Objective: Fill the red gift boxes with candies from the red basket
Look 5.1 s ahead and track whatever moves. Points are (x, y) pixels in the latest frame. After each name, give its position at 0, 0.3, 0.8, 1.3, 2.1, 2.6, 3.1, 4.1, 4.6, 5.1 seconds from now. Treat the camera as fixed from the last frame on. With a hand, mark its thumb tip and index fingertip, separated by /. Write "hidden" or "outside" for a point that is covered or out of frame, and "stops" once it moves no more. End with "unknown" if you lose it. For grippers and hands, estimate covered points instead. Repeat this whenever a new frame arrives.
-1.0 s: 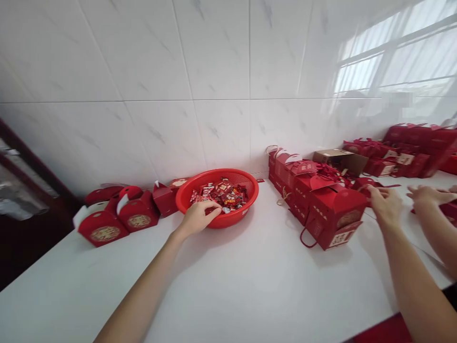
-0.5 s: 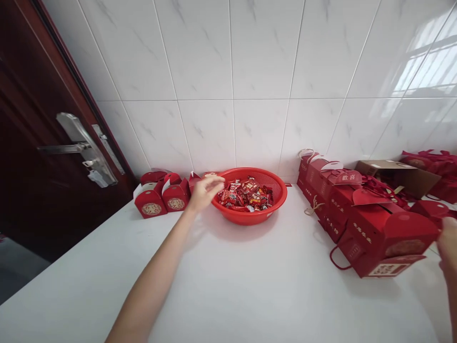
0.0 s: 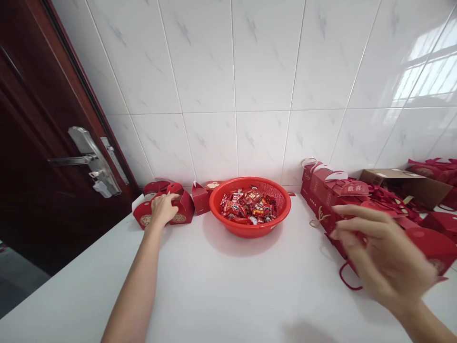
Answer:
small red gift box with gold emblem: (180, 207) (186, 208) (270, 264) (263, 262) (253, 268) (259, 274) (259, 265) stops
left hand: (171, 209)/(178, 196) (169, 199)/(175, 202) (244, 246)/(252, 260) (251, 248)/(241, 264) (228, 278)/(235, 257) (238, 290)/(240, 269) (242, 280)/(239, 263) (243, 203)/(234, 199) (262, 197)/(261, 190) (252, 203)/(255, 198)
right hand: (332, 237)/(327, 230) (276, 223)/(270, 222) (263, 252)/(270, 238) (288, 243)/(273, 245) (281, 262)/(267, 253) (272, 241)/(279, 240) (272, 236)/(279, 241) (261, 193)/(263, 195) (258, 188)/(260, 193) (263, 185)/(265, 188)

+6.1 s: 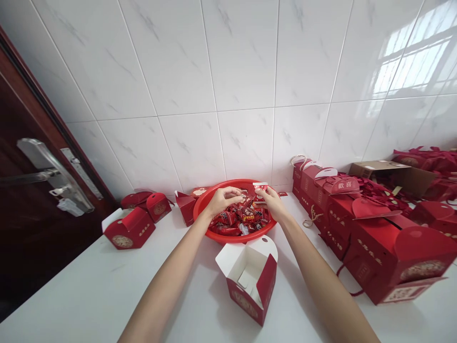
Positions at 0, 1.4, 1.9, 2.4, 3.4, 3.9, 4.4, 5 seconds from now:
handful of wrapped candies: (258, 191) (260, 189) (258, 190) (254, 193) (254, 195) (255, 195) (253, 198) (249, 200)
left hand: (243, 197)/(241, 197) (244, 216)/(251, 213) (235, 198)/(241, 197) (238, 192)/(239, 188) (236, 204)/(243, 199) (239, 208)/(238, 205) (238, 195)/(237, 190) (245, 208)/(243, 195)
right hand: (254, 189)/(254, 189) (261, 184)/(263, 185) (259, 187)/(261, 186) (255, 190)/(256, 189) (257, 189)/(259, 188) (259, 187)/(261, 188) (254, 190)/(255, 190) (249, 188)/(253, 188)

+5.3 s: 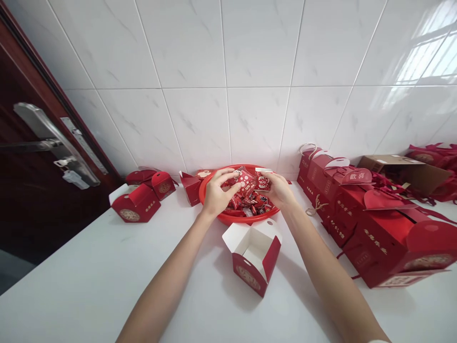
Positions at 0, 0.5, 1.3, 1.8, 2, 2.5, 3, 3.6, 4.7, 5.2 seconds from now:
small red gift box with gold emblem: (254, 257) (254, 257) (254, 257) (254, 257) (254, 257) (254, 257) (254, 257) (255, 260) (256, 268) (258, 277)
handful of wrapped candies: (248, 182) (242, 184) (263, 181) (265, 182) (262, 181) (257, 178) (257, 184) (265, 189) (250, 271) (250, 271)
left hand: (241, 183)/(240, 175) (239, 185)/(237, 169) (235, 178)/(240, 175) (242, 183)/(234, 184) (249, 170)/(235, 177) (249, 173)/(245, 178) (255, 192)/(248, 187) (246, 244)/(251, 234) (240, 274)/(235, 245) (251, 310)/(254, 264)
right hand: (257, 171)/(258, 174) (250, 184)/(249, 181) (262, 169)/(260, 171) (263, 170)/(262, 174) (259, 169)/(259, 174) (247, 181)/(252, 174) (249, 196)/(252, 184) (252, 193)/(251, 185) (260, 248)/(263, 233) (278, 266)/(282, 247)

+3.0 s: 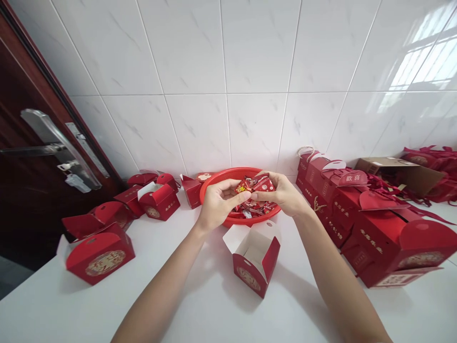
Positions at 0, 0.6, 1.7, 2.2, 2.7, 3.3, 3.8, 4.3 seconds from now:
small red gift box with gold emblem: (254, 259) (255, 261) (256, 269) (259, 278) (258, 271) (260, 264) (351, 250) outside
handful of wrapped candies: (257, 186) (265, 191) (251, 271) (251, 271) hidden hidden hidden hidden
left hand: (254, 194)/(248, 190) (247, 245)/(251, 235) (241, 274)/(236, 246) (252, 308)/(255, 264) (258, 279)/(246, 255) (269, 261)/(252, 252) (249, 254)/(248, 237) (232, 217)/(228, 208)
right hand: (249, 198)/(252, 186) (252, 195)/(251, 188) (260, 249)/(263, 234) (277, 266)/(282, 248) (274, 279)/(276, 272) (249, 290)/(258, 251) unknown

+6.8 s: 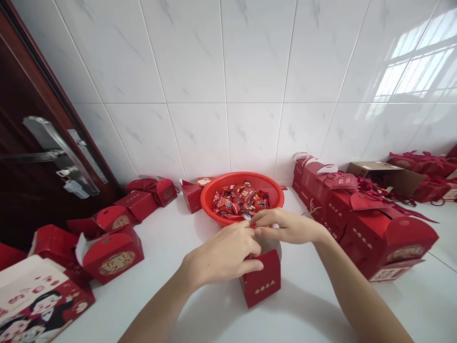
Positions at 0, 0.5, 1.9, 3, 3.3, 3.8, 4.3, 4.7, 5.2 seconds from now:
small red gift box with gold emblem: (260, 271) (263, 266) (248, 262) stops
handful of red and white wrapped candies: hidden hidden hidden (268, 187) (270, 188) (267, 190) (266, 190) (254, 190) (254, 190)
left hand: (262, 264)/(244, 272) (258, 248)/(241, 262) unknown
right hand: (255, 233)/(266, 244) (268, 249)/(275, 244) (257, 193)/(255, 193) (268, 182)/(270, 184) (269, 182)/(271, 184) (265, 184)/(264, 184) (263, 184)/(264, 185) (259, 186)/(262, 189) (257, 187)/(259, 188)

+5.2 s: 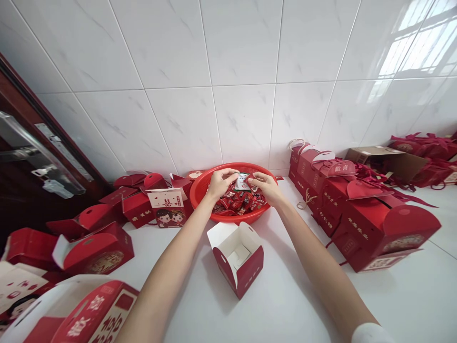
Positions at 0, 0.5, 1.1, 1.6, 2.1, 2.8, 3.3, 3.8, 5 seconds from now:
small red gift box with gold emblem: (238, 258) (238, 258) (238, 258) (238, 258) (238, 258) (238, 258) (240, 265) (241, 269) (242, 275)
handful of red and white wrapped candies: (244, 182) (250, 180) (248, 180) (255, 178) (257, 177) (239, 201) (234, 220) (240, 268) hidden
left hand: (239, 175)/(240, 174) (235, 209)/(237, 201) (231, 183)/(236, 175) (235, 196)/(241, 197) (240, 196)/(239, 198) (225, 238)/(219, 234) (215, 267)/(217, 245) (216, 271)/(224, 243) (238, 277)/(240, 252)
right hand: (247, 179)/(250, 180) (251, 176)/(255, 178) (253, 174)/(257, 176) (258, 171)/(262, 173) (258, 170)/(261, 171) (233, 201)/(236, 202) (228, 231)/(222, 228) (243, 250)/(236, 246) (248, 276)/(254, 267)

